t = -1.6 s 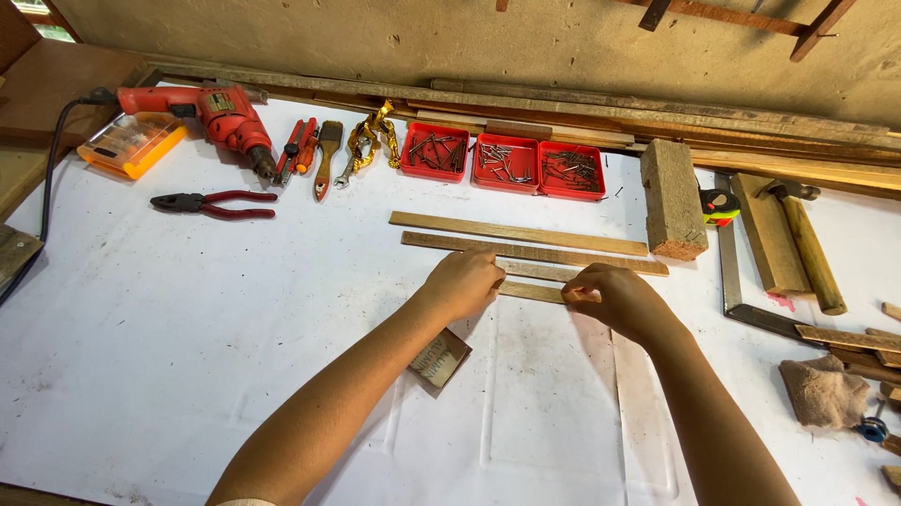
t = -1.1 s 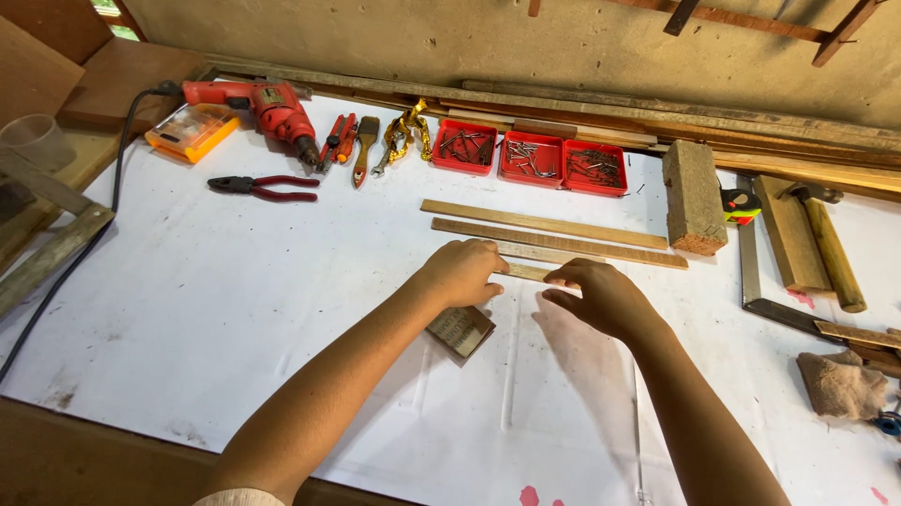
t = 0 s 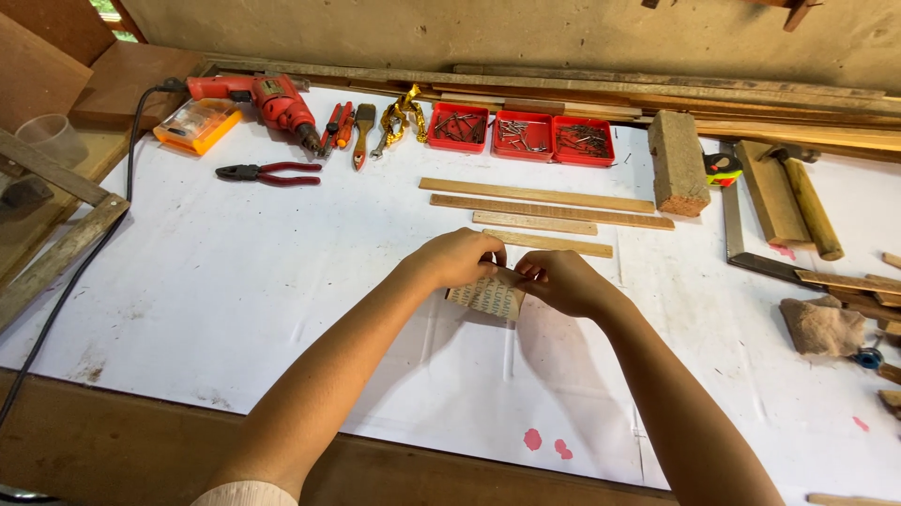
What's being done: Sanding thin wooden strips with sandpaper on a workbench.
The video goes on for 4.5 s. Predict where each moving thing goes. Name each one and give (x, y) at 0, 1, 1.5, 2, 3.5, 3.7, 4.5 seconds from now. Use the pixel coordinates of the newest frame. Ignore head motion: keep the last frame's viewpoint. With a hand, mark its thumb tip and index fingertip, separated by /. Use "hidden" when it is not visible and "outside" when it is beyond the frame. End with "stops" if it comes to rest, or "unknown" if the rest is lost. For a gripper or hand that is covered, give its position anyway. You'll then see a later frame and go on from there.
folded sandpaper piece: (487, 295) (665, 325) (675, 314) stops
left hand: (493, 275)/(496, 268) (648, 296)/(661, 296) (725, 315)/(737, 304) outside outside outside outside
right hand: (515, 284)/(520, 280) (699, 321)/(690, 313) (775, 325)/(777, 306) outside outside outside outside

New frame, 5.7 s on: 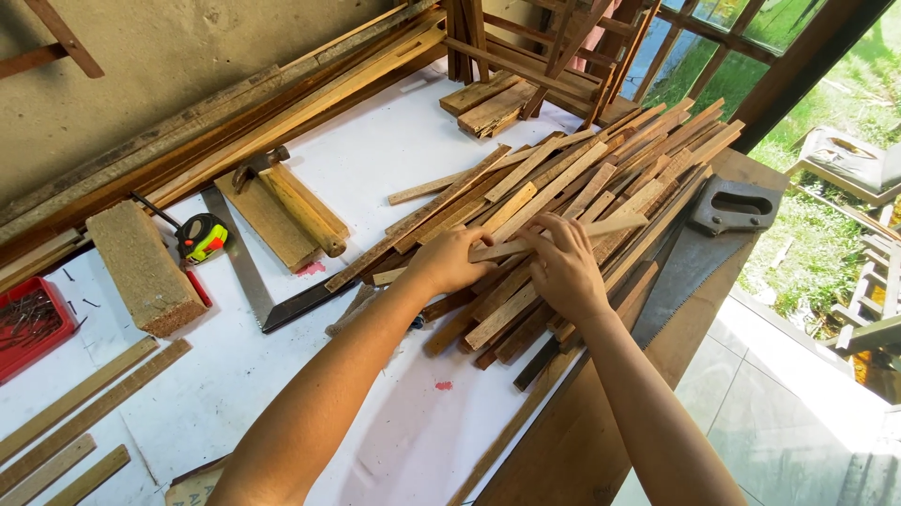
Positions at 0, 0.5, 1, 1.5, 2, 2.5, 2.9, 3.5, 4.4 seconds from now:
long wooden strip with one dark face: (532, 292) (560, 259) (540, 251) (496, 266) (406, 342) (267, 462) outside outside outside
left hand: (496, 271)/(492, 245) (536, 301)/(511, 255) (511, 266)/(496, 268) (476, 282)/(453, 268) (388, 320)/(383, 316) (267, 462)/(263, 431) outside outside outside
right hand: (536, 258)/(522, 231) (546, 246)/(538, 234) (550, 248)/(539, 233) (511, 267)/(499, 242) (426, 335)/(418, 307) (297, 440)/(292, 409) outside outside outside

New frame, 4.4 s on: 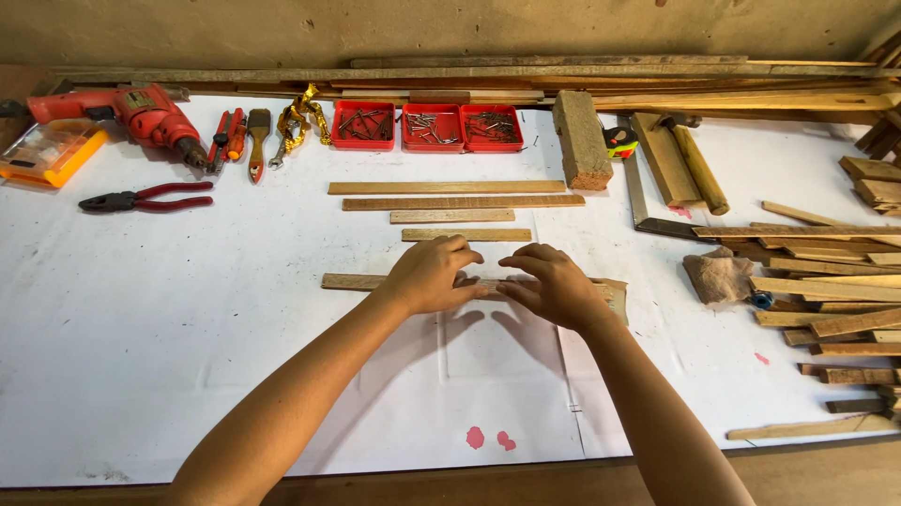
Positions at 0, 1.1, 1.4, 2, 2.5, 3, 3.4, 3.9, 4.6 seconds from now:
folded sandpaper piece: (611, 298) (601, 306) (614, 292) (619, 259) (551, 265) (541, 265) (565, 265) stops
long wooden strip with one dark face: (472, 287) (459, 280) stops
left hand: (485, 296)/(475, 267) (590, 297)/(593, 279) (593, 294)/(599, 267) (607, 262)/(596, 212) (518, 248)/(516, 234) (515, 283)/(513, 269) stops
right hand: (503, 291)/(504, 264) (600, 293)/(602, 280) (622, 278)/(617, 264) (652, 244)/(642, 234) (559, 288)/(554, 261) (535, 286)/(540, 269) (553, 286)/(563, 272) (563, 280)/(571, 271) (553, 278)/(568, 269)

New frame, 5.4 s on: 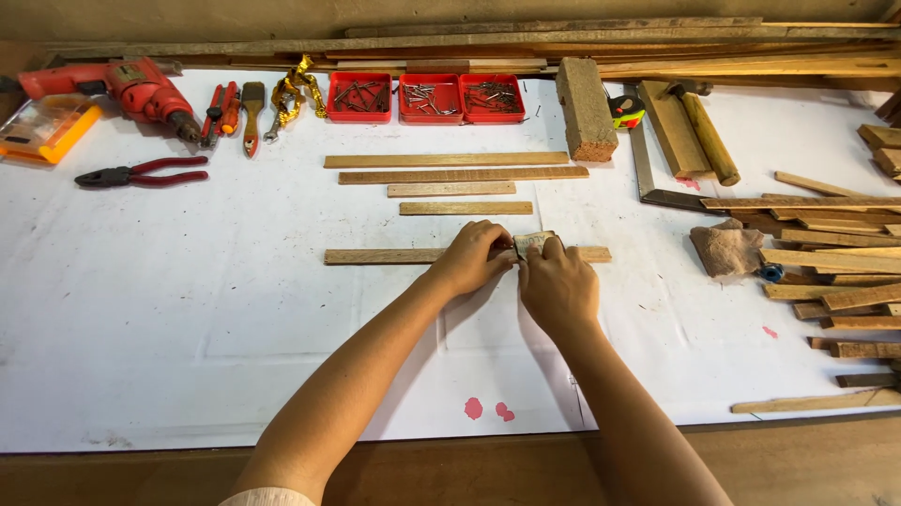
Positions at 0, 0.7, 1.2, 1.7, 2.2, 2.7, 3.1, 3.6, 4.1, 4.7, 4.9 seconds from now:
folded sandpaper piece: (534, 246) (443, 241) (471, 245) (408, 246) (335, 252) (272, 248) (281, 244) (264, 246) (236, 247) (276, 245) (302, 241)
long wooden strip with one dark face: (467, 256) (462, 252) (462, 254) (434, 250) (408, 248) (392, 246) (390, 244) (388, 246) (384, 246) (407, 248) (398, 249)
left hand: (510, 261)/(503, 246) (421, 260)/(424, 245) (411, 261)/(416, 244) (361, 263)/(361, 253) (315, 269)/(317, 256) (265, 259)/(276, 245) (238, 260)/(254, 242) (217, 253)/(239, 235) (229, 258)/(240, 240) (255, 257)/(260, 256) (256, 258)/(263, 255)
right hand: (521, 265)/(532, 254) (432, 262)/(449, 254) (461, 268)/(477, 257) (403, 269)/(418, 260) (337, 274)/(339, 262) (278, 273)/(277, 263) (296, 270)/(286, 259) (280, 267)/(269, 260) (252, 269)/(242, 259) (286, 265)/(280, 258) (315, 262)/(305, 253)

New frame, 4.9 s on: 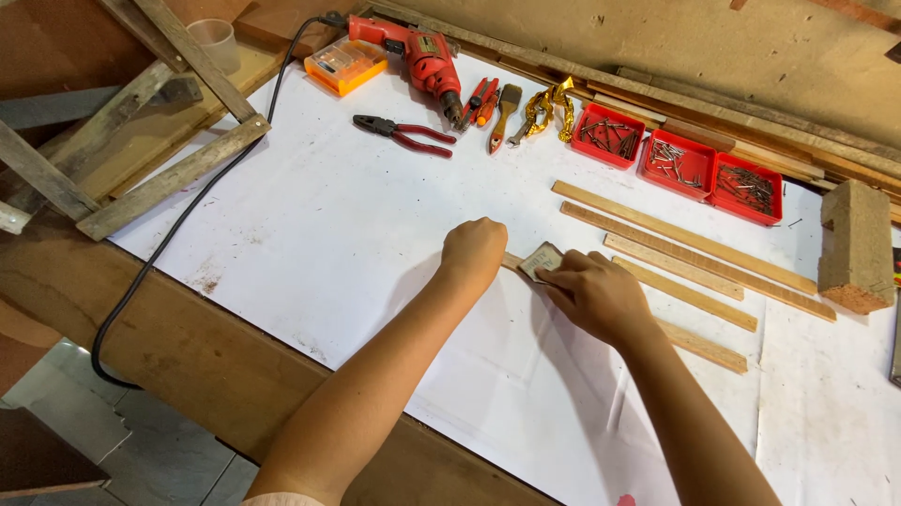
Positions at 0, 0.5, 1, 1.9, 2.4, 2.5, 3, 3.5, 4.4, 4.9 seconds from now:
folded sandpaper piece: (542, 263) (537, 260) (589, 284) (623, 299) (686, 322) (686, 321) (709, 335) (691, 327) (761, 363) (784, 372)
long wooden strip with one dark face: (608, 305) (613, 312) (600, 300) (589, 295) (588, 291) (588, 293) (583, 293) (587, 298) (602, 305) (611, 311)
left hand: (479, 252)/(487, 252) (496, 251)/(500, 249) (522, 270)/(531, 275) (585, 287)/(593, 291) (576, 287)/(591, 291) (587, 291)/(603, 297) (602, 300)/(618, 305) (635, 319)/(637, 323) (648, 325)/(648, 329) (667, 325)/(673, 328)
right hand: (546, 288)/(538, 274) (531, 285)/(530, 271) (588, 314)/(583, 297) (618, 322)/(615, 312) (682, 347)/(683, 336) (681, 348)/(679, 336) (701, 357)/(705, 349) (683, 349)/(685, 344) (747, 386)/(752, 375) (782, 397)/(779, 371)

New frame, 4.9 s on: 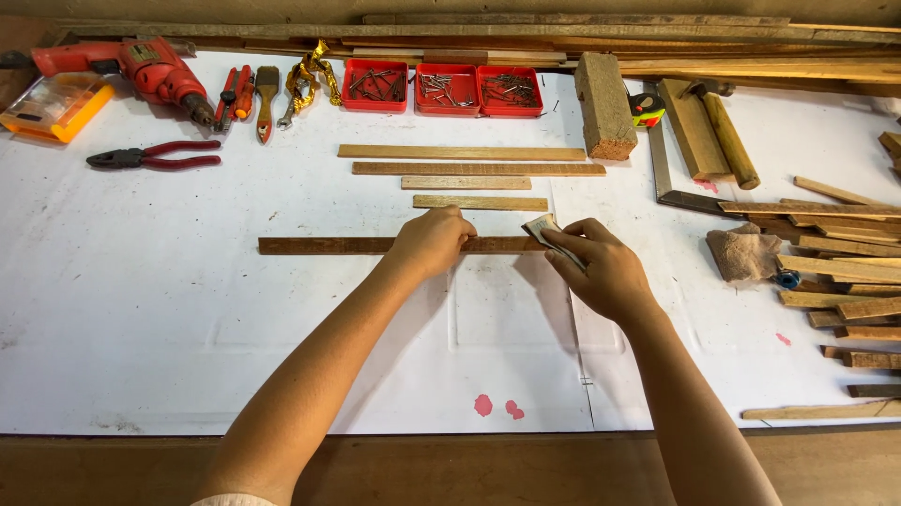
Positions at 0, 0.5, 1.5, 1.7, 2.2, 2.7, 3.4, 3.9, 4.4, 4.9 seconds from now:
folded sandpaper piece: (546, 233) (507, 234) (522, 238) (506, 234) (470, 238) (481, 240) (438, 245) (388, 248) (345, 244) (361, 247)
left hand: (464, 236)/(472, 236) (476, 255)/(477, 245) (484, 255)/(490, 241) (478, 259)/(481, 246) (424, 254)/(426, 241) (427, 254)/(426, 241) (372, 260)/(380, 243) (357, 260)/(365, 244) (309, 252)/(320, 243) (292, 250)/(308, 244)
right hand: (550, 254)/(545, 234) (494, 253)/(503, 252) (512, 261)/(526, 258) (501, 257)/(510, 256) (462, 262)/(475, 263) (476, 259)/(494, 259) (450, 267)/(441, 257) (403, 273)/(389, 260) (362, 269)/(347, 254) (382, 272)/(362, 257)

